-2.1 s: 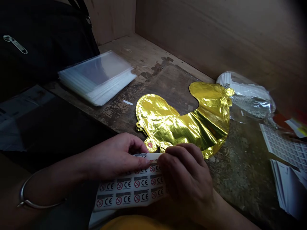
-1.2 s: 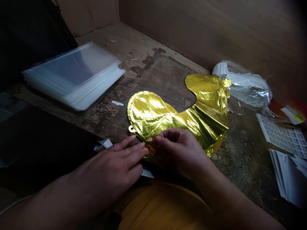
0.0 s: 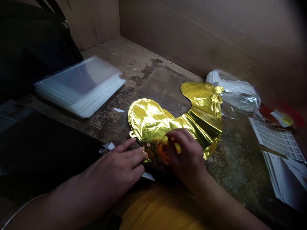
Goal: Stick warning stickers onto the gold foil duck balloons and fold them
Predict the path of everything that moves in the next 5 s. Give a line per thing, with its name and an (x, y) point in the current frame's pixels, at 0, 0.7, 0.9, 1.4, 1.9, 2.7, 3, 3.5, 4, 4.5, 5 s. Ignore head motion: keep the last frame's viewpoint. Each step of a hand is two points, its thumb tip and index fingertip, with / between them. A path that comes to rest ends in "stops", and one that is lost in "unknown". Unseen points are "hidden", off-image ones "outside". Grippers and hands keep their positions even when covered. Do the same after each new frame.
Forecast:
sheet of CE warning stickers: (146, 176) (150, 172) (154, 175) (154, 172) (157, 172) (154, 177) (143, 191) (139, 193) (149, 175) (146, 172) (146, 172)
gold foil duck balloon: (182, 125) (182, 125) (183, 124) (184, 124) (202, 109) (205, 102) stops
small CE warning sticker: hidden hidden hidden hidden hidden hidden hidden (154, 168) (171, 140) (150, 144) (148, 146)
left hand: (140, 166)/(139, 175) (136, 164)/(141, 167) (146, 167)/(150, 169) (148, 165)/(155, 168) (153, 160)/(156, 169) (150, 172)/(148, 172) (154, 174)/(152, 177) (156, 174)/(149, 175) (135, 165)/(143, 173) (137, 169)/(141, 173) (136, 167)/(139, 173)
right hand: (163, 143)/(159, 141) (160, 136)/(166, 145) (166, 130)/(169, 142) (180, 133)/(178, 136) (232, 98)/(230, 98) (169, 166)/(172, 174) (167, 166)/(163, 158) (166, 176)/(159, 169) (172, 141)/(173, 145) (154, 143)/(155, 148) (153, 143)/(153, 150)

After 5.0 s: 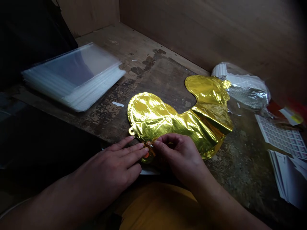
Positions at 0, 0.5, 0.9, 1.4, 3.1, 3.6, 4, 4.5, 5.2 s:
sheet of CE warning stickers: (147, 172) (147, 172) (146, 171) (145, 172) (167, 185) (158, 184) (155, 187) (150, 192) (147, 195)
gold foil duck balloon: (178, 125) (178, 125) (178, 125) (184, 126) (212, 97) stops
left hand: (137, 167)/(139, 172) (137, 167)/(139, 172) (139, 165)/(142, 171) (127, 165)/(131, 171) (139, 179)/(140, 187) (155, 170)/(150, 168) (161, 174)/(158, 172) (157, 170)/(155, 176) (156, 172)/(157, 167)
right hand: (155, 141)/(155, 149) (152, 143)/(155, 149) (175, 138)/(171, 135) (161, 148)/(158, 149) (202, 183)/(183, 148) (183, 161)/(179, 155) (165, 169)/(162, 167) (172, 179)/(162, 175) (171, 179)/(163, 172)

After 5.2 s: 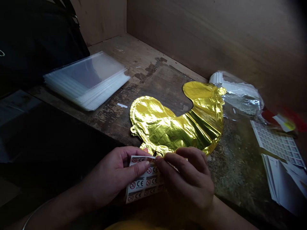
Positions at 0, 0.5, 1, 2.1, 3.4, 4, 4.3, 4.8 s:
sheet of CE warning stickers: (145, 180) (144, 178) (154, 168) hidden hidden (144, 169) (151, 172) hidden
small CE warning sticker: (152, 160) (151, 158) (176, 137) (151, 143) (148, 139) hidden hidden hidden
left hand: (154, 162)/(155, 160) (150, 156)/(154, 164) (140, 159)/(146, 157) (131, 156)/(140, 158) (131, 155)/(142, 156) (133, 158)/(139, 162) (146, 166)/(143, 167) (149, 167)/(148, 170)
right hand: (166, 167)/(159, 162) (166, 165)/(156, 162) (178, 142)/(179, 144) (154, 141)/(155, 146) (156, 136)/(162, 134) (155, 144)/(162, 150) (162, 129)/(164, 140) (168, 143)/(162, 138)

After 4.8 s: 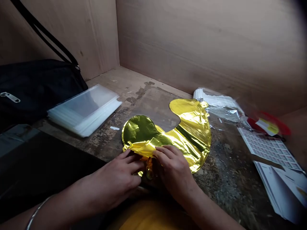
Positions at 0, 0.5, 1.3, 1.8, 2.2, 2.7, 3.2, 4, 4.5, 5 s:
sheet of CE warning stickers: hidden hidden (145, 199) (140, 202) (136, 205) (134, 203) (130, 204) (136, 185) stops
gold foil duck balloon: (161, 142) (188, 122) (190, 116) stops
small CE warning sticker: hidden hidden (132, 180) (135, 183) (133, 183) (132, 182) (130, 185) (141, 160) (139, 161) (138, 162)
left hand: (138, 190)/(138, 192) (135, 179)/(135, 185) (138, 186)/(138, 187) (140, 189)/(141, 194) (141, 188)/(138, 196) (139, 185)/(138, 192) (138, 184)/(138, 186) (125, 183)/(133, 185) stops
right hand: (155, 162)/(150, 158) (203, 105)/(205, 104) (157, 184)/(161, 191) (141, 182)/(138, 182) (143, 188)/(137, 188) (141, 178)/(138, 178) (139, 190)/(133, 191) (143, 160)/(145, 165) (141, 161)/(143, 168) (140, 162)/(146, 162)

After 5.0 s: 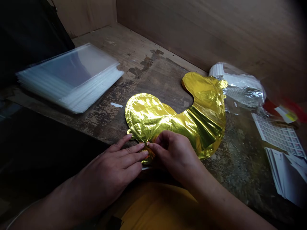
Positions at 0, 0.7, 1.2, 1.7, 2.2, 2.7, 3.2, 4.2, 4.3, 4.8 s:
sheet of CE warning stickers: (146, 168) (141, 174) (150, 178) (150, 173) (150, 169) (154, 170) outside outside outside outside
gold foil duck balloon: (177, 123) (179, 128) (181, 124) (180, 125) (179, 118) (203, 104) (207, 97) stops
left hand: (135, 166)/(146, 168) (126, 168)/(135, 172) (133, 170)/(140, 173) (147, 170)/(149, 174) (139, 163)/(151, 168) (145, 166)/(151, 172) outside/(233, 228) unknown
right hand: (151, 144)/(158, 145) (154, 162)/(145, 152) (157, 141)/(172, 150) (164, 150)/(158, 135) (192, 106)/(189, 109) (239, 83)/(239, 81) unknown

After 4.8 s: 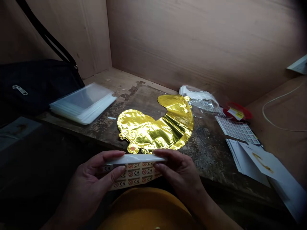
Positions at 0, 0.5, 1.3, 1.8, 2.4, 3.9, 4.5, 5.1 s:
sheet of CE warning stickers: (137, 171) (140, 163) (131, 163) (137, 169) (133, 170) (131, 172) (135, 174) (139, 172)
left hand: (124, 165)/(120, 156) (123, 161)/(119, 164) (121, 156)/(113, 146) (144, 158)/(142, 164) (145, 157)/(142, 165) (146, 157)/(144, 162) (145, 158)/(145, 164) (145, 159)/(144, 167)
right hand: (154, 166)/(154, 155) (155, 161)/(155, 165) (152, 154)/(152, 160) (150, 154)/(148, 150) (151, 156)/(146, 155) (154, 157)/(146, 152) (151, 157)/(148, 152) (150, 159)/(150, 165)

